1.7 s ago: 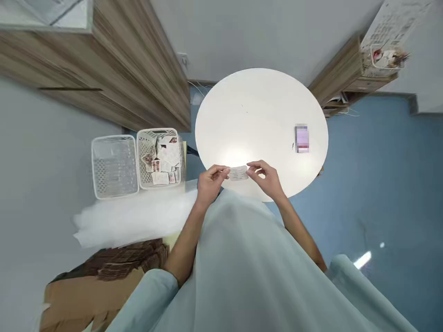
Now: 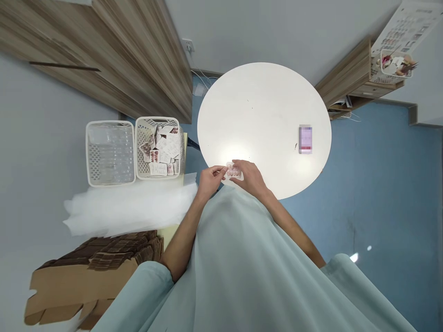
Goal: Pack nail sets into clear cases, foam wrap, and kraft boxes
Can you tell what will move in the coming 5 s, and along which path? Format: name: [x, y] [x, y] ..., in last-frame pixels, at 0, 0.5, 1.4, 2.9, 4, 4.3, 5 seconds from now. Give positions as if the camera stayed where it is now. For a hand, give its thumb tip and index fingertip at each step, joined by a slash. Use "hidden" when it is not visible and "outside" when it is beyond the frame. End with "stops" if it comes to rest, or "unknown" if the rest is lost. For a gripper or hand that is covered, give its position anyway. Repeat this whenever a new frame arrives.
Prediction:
pink press-on nail set card: [234, 172] [221, 169] hidden hidden [225, 167] stops
clear hinged plastic case: hidden hidden hidden [155, 152] [242, 173] [248, 175] [259, 182]
left hand: [229, 167]/[228, 171] [204, 174]/[206, 173] [103, 157]/[89, 149] [162, 158]/[146, 145] [251, 179]/[238, 159] [256, 184]/[246, 161] [264, 196]/[258, 164]
right hand: [231, 177]/[229, 165] [220, 173]/[217, 163] [161, 170]/[162, 159] [171, 170]/[173, 155] [245, 183]/[245, 167] [248, 186]/[250, 171] [255, 189]/[253, 175]

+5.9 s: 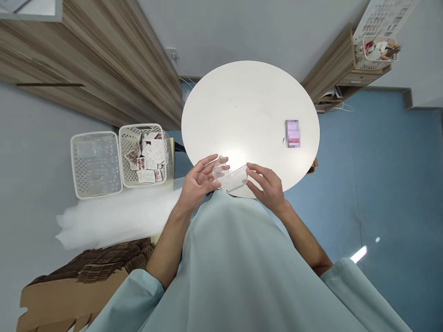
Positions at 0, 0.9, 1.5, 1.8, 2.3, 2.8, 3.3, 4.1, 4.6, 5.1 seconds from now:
pink press-on nail set card: hidden hidden [208, 169] [209, 170] [227, 163] [223, 167] [229, 176] [229, 182] [222, 179] [222, 169]
clear hinged plastic case: [231, 178] [202, 167] [163, 177] [165, 179] [192, 171] [221, 167] [227, 168] [228, 171] [222, 176] [222, 169]
left hand: [223, 183]/[220, 155] [193, 164]/[192, 162] [150, 179]/[150, 173] [153, 180]/[156, 174] [182, 170]/[186, 166] [214, 164]/[216, 161] [222, 164]/[222, 160] [221, 170]/[225, 166] [209, 164]/[217, 162] [211, 165]/[213, 157]
right hand: [245, 182]/[241, 170] [219, 185]/[218, 179] [210, 174]/[208, 163] [214, 173]/[212, 167] [231, 165]/[230, 163] [233, 165]/[234, 164] [236, 171]/[232, 169] [232, 147]/[233, 154] [227, 164]/[226, 163] [228, 176]/[236, 170]

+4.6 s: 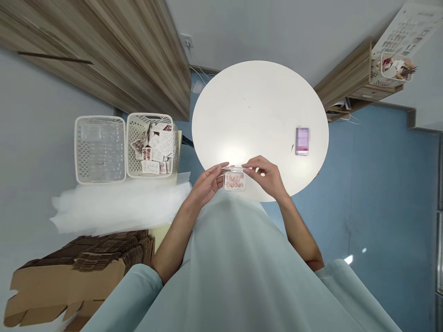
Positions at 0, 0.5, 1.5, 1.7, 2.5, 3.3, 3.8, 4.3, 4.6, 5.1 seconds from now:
pink press-on nail set card: [235, 182] [234, 172] [220, 171] [217, 171] [219, 170] [218, 172] [218, 172] [218, 172] [218, 172] hidden
clear hinged plastic case: [235, 179] [234, 172] [220, 171] [217, 171] [219, 170] [218, 172] [218, 172] [218, 172] [218, 172] hidden
white foam wrap sheet: hidden hidden hidden hidden hidden [169, 196] [169, 196] [162, 201] [145, 200] [179, 162]
left hand: [224, 166]/[229, 164] [226, 167]/[227, 158] [218, 177]/[213, 173] [217, 176]/[211, 173] [210, 176]/[209, 174] [149, 205]/[140, 203] [145, 205]/[142, 201] [127, 214]/[133, 209] [117, 229]/[121, 224] [159, 203]/[141, 193]
right hand: [245, 169]/[242, 168] [242, 181]/[249, 175] [222, 174]/[227, 181] [220, 173]/[224, 180] [227, 178]/[227, 178] [185, 200]/[185, 198] [166, 206]/[169, 204] [140, 208]/[148, 205] [113, 202]/[137, 199] [181, 182]/[190, 178]

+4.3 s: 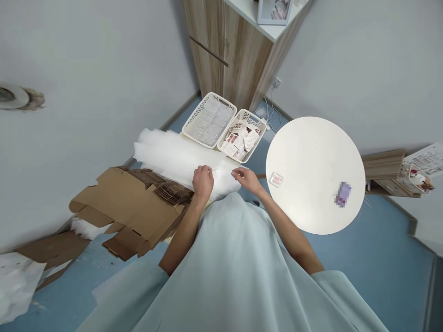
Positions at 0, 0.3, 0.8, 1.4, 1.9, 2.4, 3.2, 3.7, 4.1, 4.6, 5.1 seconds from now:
pink press-on nail set card: [276, 180] [276, 180] hidden hidden hidden [280, 178] [303, 196] hidden hidden hidden hidden
clear hinged plastic case: [276, 180] [276, 180] hidden hidden hidden [280, 178] [303, 196] [301, 194] stops
white foam wrap sheet: [223, 177] [225, 169] [270, 157] [300, 179] [296, 185] [296, 186] [298, 194] [296, 186] [290, 185] stops
left hand: [209, 171]/[212, 171] [223, 177]/[226, 176] [266, 176]/[252, 163] [305, 184]/[300, 177] [292, 180]/[292, 175] [273, 183]/[278, 174] [294, 200]/[300, 194] [298, 195]/[298, 189] [295, 193]/[292, 193] [291, 191]/[289, 192] [291, 191]/[288, 189]
right hand: [232, 172]/[232, 174] [234, 158]/[236, 165] [297, 170]/[290, 171] [325, 203]/[319, 205] [314, 206]/[309, 209] [313, 205]/[311, 208] [319, 210]/[316, 211] [305, 201]/[303, 202] [294, 199]/[291, 202] [306, 199]/[304, 198] [300, 198]/[299, 200]

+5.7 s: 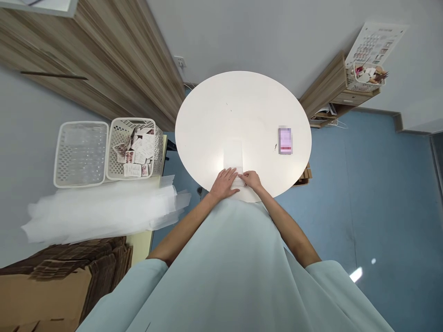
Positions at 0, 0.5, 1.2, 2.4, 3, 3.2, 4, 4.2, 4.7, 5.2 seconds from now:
white foam wrap sheet: [234, 165] [234, 167] [233, 160] [233, 172] [233, 165] [232, 165] [229, 165] [217, 169] [204, 171] [204, 170]
left hand: [238, 189]/[239, 174] [232, 186]/[241, 176] [227, 168]/[224, 162] [236, 187]/[235, 174] [229, 168]/[225, 173] [229, 167]/[226, 167] [223, 173]/[221, 167] [210, 176]/[210, 170] [201, 181]/[198, 173] [172, 196]/[171, 187]
right hand: [239, 175]/[243, 181] [247, 182]/[240, 172] [238, 167]/[239, 165] [237, 186]/[235, 174] [239, 167]/[239, 167] [240, 166]/[241, 160] [233, 177]/[232, 169] [221, 180]/[221, 176] [209, 183]/[207, 174] [195, 187]/[193, 181]

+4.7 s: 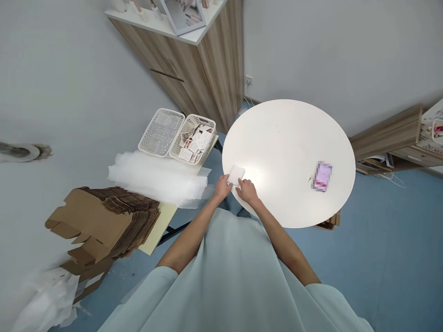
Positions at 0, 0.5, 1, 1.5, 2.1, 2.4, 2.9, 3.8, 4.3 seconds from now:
flat kraft cardboard box blank: [89, 221] [89, 221] [89, 221] [95, 221] [97, 222] [78, 225] [109, 188] [275, 178] [275, 178]
left hand: [231, 183]/[231, 175] [208, 186]/[209, 179] [122, 229]/[121, 224] [109, 235]/[122, 230] [117, 234]/[128, 227] [66, 251]/[76, 233] [77, 239]/[76, 225] [267, 200]/[276, 199] [255, 192]/[261, 190]
right hand: [237, 187]/[238, 179] [226, 187]/[226, 180] [152, 213]/[153, 207] [123, 236]/[124, 231] [133, 234]/[135, 229] [123, 234]/[128, 231] [115, 199]/[144, 177] [297, 200]/[298, 196] [289, 180]/[295, 174]

